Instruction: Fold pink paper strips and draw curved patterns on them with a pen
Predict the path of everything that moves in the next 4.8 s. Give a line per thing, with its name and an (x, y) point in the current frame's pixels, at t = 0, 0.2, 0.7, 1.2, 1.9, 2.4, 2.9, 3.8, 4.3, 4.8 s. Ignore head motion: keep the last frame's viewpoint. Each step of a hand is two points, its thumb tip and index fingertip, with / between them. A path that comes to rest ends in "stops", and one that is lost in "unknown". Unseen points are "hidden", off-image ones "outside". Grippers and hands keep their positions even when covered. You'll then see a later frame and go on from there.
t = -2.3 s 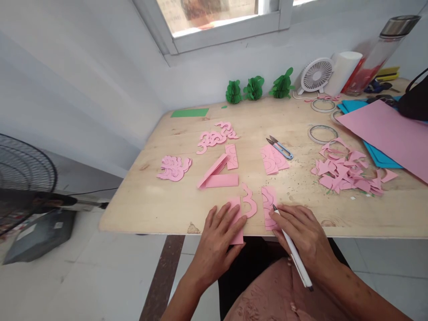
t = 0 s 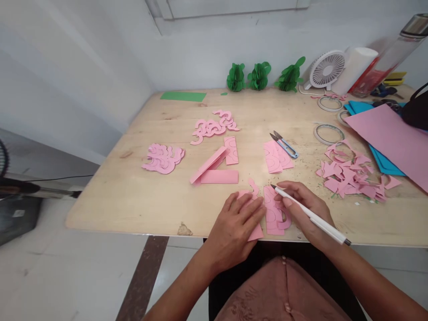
white pen: (310, 215) (309, 206) (305, 205) (303, 205) (304, 205) (304, 206) (302, 206) (302, 204) (302, 205) (308, 203)
right hand: (284, 198)/(277, 187) (277, 197)/(275, 195) (275, 196)/(273, 198) (274, 196)/(272, 198) (274, 196)/(273, 197) (274, 196)/(272, 197) (273, 196)/(271, 197) (273, 195)/(273, 198) (273, 196)/(272, 199) (277, 194)/(275, 190)

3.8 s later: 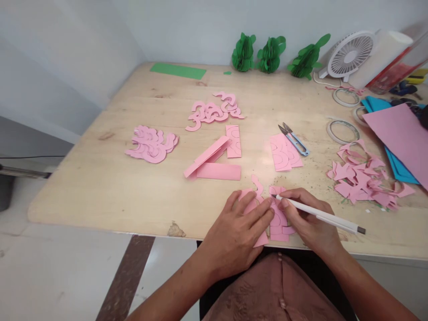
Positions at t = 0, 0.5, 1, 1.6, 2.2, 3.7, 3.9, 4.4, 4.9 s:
white pen: (317, 213) (317, 214) (324, 211) (327, 258) (321, 264) (307, 248) (307, 249) (302, 216) (313, 240)
plain folded pink paper strip: (255, 219) (255, 220) (255, 220) (258, 221) (250, 239) hidden hidden hidden hidden
pink paper strip with drawn curves: (278, 216) (278, 216) (279, 216) (287, 220) (294, 230) (293, 224) (297, 222) (290, 209) (300, 207)
curved pink paper template: (257, 190) (258, 190) (258, 191) (263, 195) (275, 216) (281, 206) (283, 201) (282, 195) (281, 190)
curved pink paper template: (283, 214) (283, 215) (286, 214) (301, 220) (307, 227) hidden hidden hidden hidden
left hand: (264, 240)/(275, 212) (264, 241)/(276, 212) (265, 241)/(275, 214) (263, 240)/(275, 216) (249, 236)/(268, 220) (268, 236)/(285, 222) (268, 229)/(286, 214) (270, 199)/(282, 188) (276, 219)/(285, 208)
right hand: (283, 199)/(281, 202) (283, 200)/(280, 202) (287, 197)/(283, 192) (301, 227)/(295, 215) (301, 236)/(294, 225) (295, 230)/(287, 215) (293, 229)/(286, 213) (292, 202)/(285, 188) (299, 222)/(293, 207)

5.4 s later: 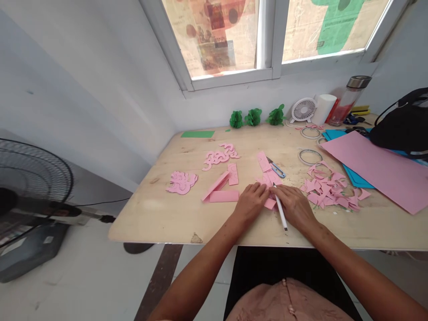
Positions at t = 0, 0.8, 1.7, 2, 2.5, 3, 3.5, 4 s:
white pen: (280, 208) (284, 206) (309, 235) (296, 227) (303, 230) (294, 221) (304, 211) (297, 211)
plain folded pink paper strip: (269, 203) (270, 213) (280, 245) (271, 241) (274, 241) (278, 240) (262, 218) (266, 220)
left hand: (267, 198)/(270, 193) (269, 205)/(272, 200) (281, 240)/(307, 241) (274, 236)/(292, 234) (275, 238)/(293, 234) (284, 244)/(282, 216) (262, 227)/(248, 202) (257, 223)/(262, 219)
right hand: (276, 199)/(269, 190) (277, 196)/(271, 189) (278, 221)/(279, 215) (272, 215)/(273, 211) (272, 214)/(273, 213) (271, 214)/(270, 209) (276, 204)/(279, 198) (272, 206)/(272, 199)

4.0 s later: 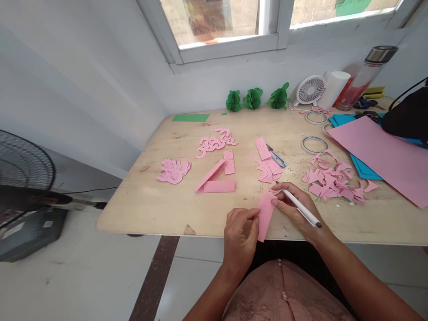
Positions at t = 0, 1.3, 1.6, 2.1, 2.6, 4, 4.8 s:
white pen: (300, 206) (290, 208) (293, 216) (293, 212) (304, 215) (300, 240) (303, 261)
curved pink paper template: (276, 180) (274, 181) (276, 182) (278, 187) (280, 191) (281, 205) (280, 223)
left hand: (255, 217)/(261, 213) (262, 235)/(263, 220) stops
right hand: (272, 199)/(272, 191) (280, 199)/(274, 191) (281, 205)/(275, 196) (285, 204)/(279, 194) (291, 206)/(288, 197) (288, 228)/(279, 212) (295, 244)/(285, 241)

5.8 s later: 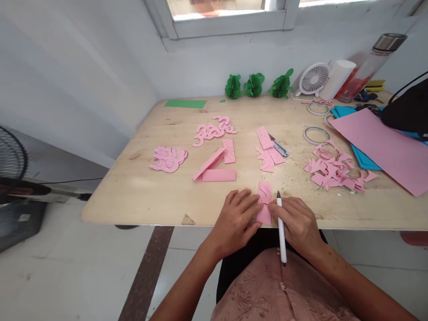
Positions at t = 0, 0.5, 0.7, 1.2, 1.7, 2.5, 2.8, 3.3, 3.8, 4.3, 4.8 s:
white pen: (281, 228) (277, 228) (280, 231) (276, 221) (279, 218) stops
left hand: (259, 222)/(265, 209) (262, 221)/(267, 204) (261, 221)/(266, 207) (260, 220)/(264, 207) (263, 219)/(269, 206) (260, 212)/(264, 202) (260, 211)/(263, 202) (259, 211)/(262, 202) (259, 211)/(260, 205) (259, 211)/(261, 205) (262, 213)/(261, 205)
right hand: (276, 211)/(267, 209) (270, 215)/(262, 209) (269, 218)/(263, 210) (273, 208)/(261, 201) stops

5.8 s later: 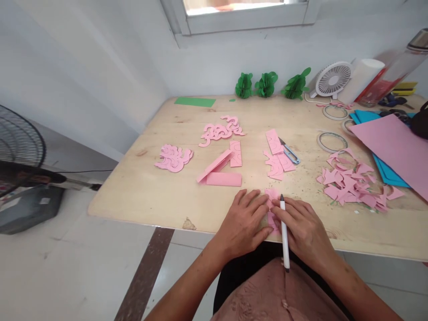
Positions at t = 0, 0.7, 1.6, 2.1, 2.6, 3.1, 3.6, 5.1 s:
white pen: (284, 233) (284, 233) (289, 232) (307, 193) (296, 188) (296, 189) (298, 192) (307, 207)
right hand: (281, 219)/(268, 209) (281, 220)/(269, 209) (281, 219)/(270, 206) (280, 188)/(276, 188) (273, 186)/(273, 188) (272, 186)/(272, 190) (274, 189)/(274, 192) (281, 199)/(280, 201)

